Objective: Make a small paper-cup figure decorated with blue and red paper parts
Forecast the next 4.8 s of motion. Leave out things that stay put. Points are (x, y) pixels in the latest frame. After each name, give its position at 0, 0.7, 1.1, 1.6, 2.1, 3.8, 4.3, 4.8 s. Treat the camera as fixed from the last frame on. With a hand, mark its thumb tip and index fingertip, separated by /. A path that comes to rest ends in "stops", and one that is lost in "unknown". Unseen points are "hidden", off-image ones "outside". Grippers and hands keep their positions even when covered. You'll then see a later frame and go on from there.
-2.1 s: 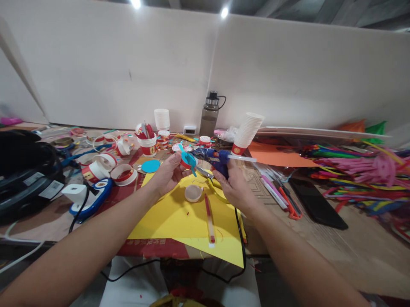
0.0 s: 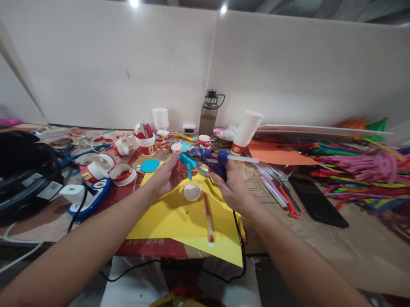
red cup piece with blue paper disc and strips: (186, 162) (185, 159) (185, 159) (186, 158) (186, 159) (180, 155) (178, 152) (177, 152)
blue hot glue gun: (218, 159) (222, 157) (220, 157) (221, 157) (224, 153) (249, 171) stops
left hand: (176, 150)/(188, 152) (178, 149)/(185, 152) (179, 150)/(185, 152) (180, 153)/(186, 153) (179, 155)/(184, 150) (173, 147)/(175, 153) (173, 148)/(174, 148) (176, 149)/(173, 146)
right hand: (211, 171)/(210, 154) (214, 168)/(213, 153) (213, 168)/(212, 155) (214, 168)/(213, 154) (216, 165)/(216, 151) unknown

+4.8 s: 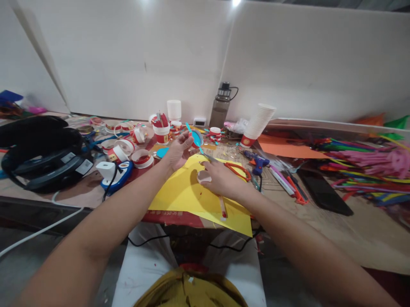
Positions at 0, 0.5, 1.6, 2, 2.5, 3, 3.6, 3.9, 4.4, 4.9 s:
red cup piece with blue paper disc and strips: (195, 139) (202, 142) (207, 147) (208, 148) (208, 148) (208, 148) (199, 147) (201, 151) stops
shallow white paper cup bottom: (204, 177) (215, 150) (216, 151) (216, 152) (217, 152) (217, 152) (202, 139) (203, 143) stops
left hand: (195, 136)/(191, 134) (203, 146)/(202, 132) (213, 160)/(213, 139) (214, 162)/(214, 140) (214, 161)/(214, 142) (214, 161)/(214, 141) (193, 132)/(204, 136) (195, 133)/(208, 138) (202, 142)/(206, 138) (199, 139)/(206, 136)
right hand: (203, 181)/(201, 167) (214, 158)/(222, 135) (215, 161)/(224, 137) (214, 161)/(223, 138) (214, 160)/(223, 138) (214, 161)/(223, 138) (219, 155)/(227, 139) (219, 155)/(222, 144) (223, 150)/(224, 144) (225, 150)/(226, 145)

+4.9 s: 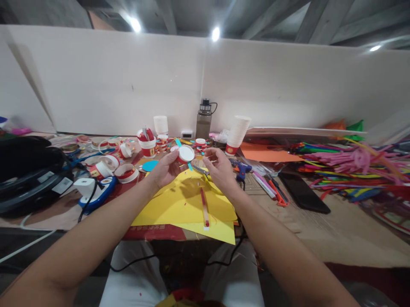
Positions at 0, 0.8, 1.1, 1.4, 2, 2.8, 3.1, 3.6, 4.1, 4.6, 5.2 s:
red cup piece with blue paper disc and strips: (183, 160) (184, 160) (182, 162) (185, 164) (187, 165) (186, 161) (187, 161) (187, 161) (187, 161) (184, 159) (176, 152)
shallow white paper cup bottom: (186, 153) (188, 156) (184, 154) (188, 158) (191, 161) (192, 162) (192, 162) (193, 162) (193, 161) (186, 151) (178, 144)
left hand: (179, 149)/(186, 147) (184, 157)/(187, 148) (176, 150)/(186, 149) (181, 152)/(189, 152) (185, 157)/(191, 156) (192, 167)/(193, 153) (192, 169)/(194, 151) (192, 168)/(193, 153) (191, 165)/(194, 156) (180, 151)/(186, 147) (171, 143)/(179, 139)
right hand: (204, 158)/(205, 153) (203, 160)/(204, 157) (203, 161)/(203, 157) (198, 163)/(198, 160) (195, 166)/(195, 163) (191, 170)/(195, 154) (191, 170)/(195, 156) (191, 169)/(195, 156) (192, 169)/(195, 155) (207, 153)/(210, 145) (233, 170)/(239, 168)

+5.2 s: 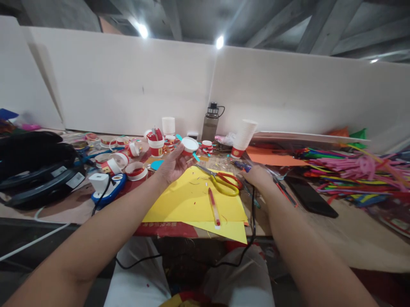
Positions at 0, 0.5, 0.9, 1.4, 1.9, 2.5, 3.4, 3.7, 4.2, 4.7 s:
blue hot glue gun: (245, 167) (250, 154) (237, 152) (233, 155) (233, 155) (232, 156) stops
left hand: (184, 143)/(190, 139) (180, 141)/(187, 141) (181, 143)/(189, 143) (185, 145)/(190, 144) (187, 148)/(191, 146) (189, 150)/(189, 147) stops
right hand: (240, 172)/(246, 171) (242, 161)/(243, 161) (229, 165)/(230, 160) (227, 167)/(226, 163) (227, 168)/(225, 161) (226, 168)/(229, 168) (226, 167)/(229, 165) (226, 167)/(227, 163) (226, 168)/(228, 167) (224, 169)/(228, 170)

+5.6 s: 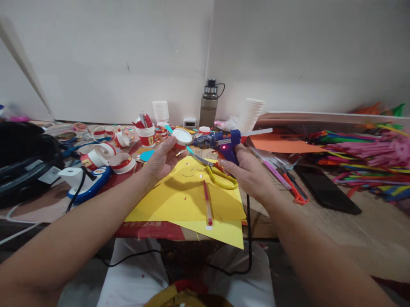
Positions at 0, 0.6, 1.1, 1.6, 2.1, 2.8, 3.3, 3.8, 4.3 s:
red cup piece with blue paper disc and strips: (179, 144) (179, 144) (177, 143) (182, 146) (186, 153) (186, 148) (188, 150) (188, 151) (190, 156)
blue hot glue gun: (227, 145) (228, 145) (241, 138) (250, 151) (250, 154) (249, 159) stops
shallow white paper cup bottom: (182, 136) (183, 137) (180, 135) (185, 138) (190, 144) (193, 148) (195, 150) (196, 151) (194, 149)
left hand: (175, 135)/(178, 136) (177, 137)/(178, 135) (174, 134)/(178, 135) (176, 135)/(185, 132) (181, 142)/(193, 139) (191, 151)/(194, 145) (192, 153)/(197, 146) (193, 154)/(198, 148) (187, 145)/(197, 144)
right hand: (222, 159)/(222, 156) (221, 160)/(221, 155) (234, 151)/(233, 151) (244, 155)/(246, 158) (207, 132)/(201, 123) (195, 159)/(192, 139) (195, 160)/(194, 144) (196, 160)/(194, 146) (201, 145)/(197, 138)

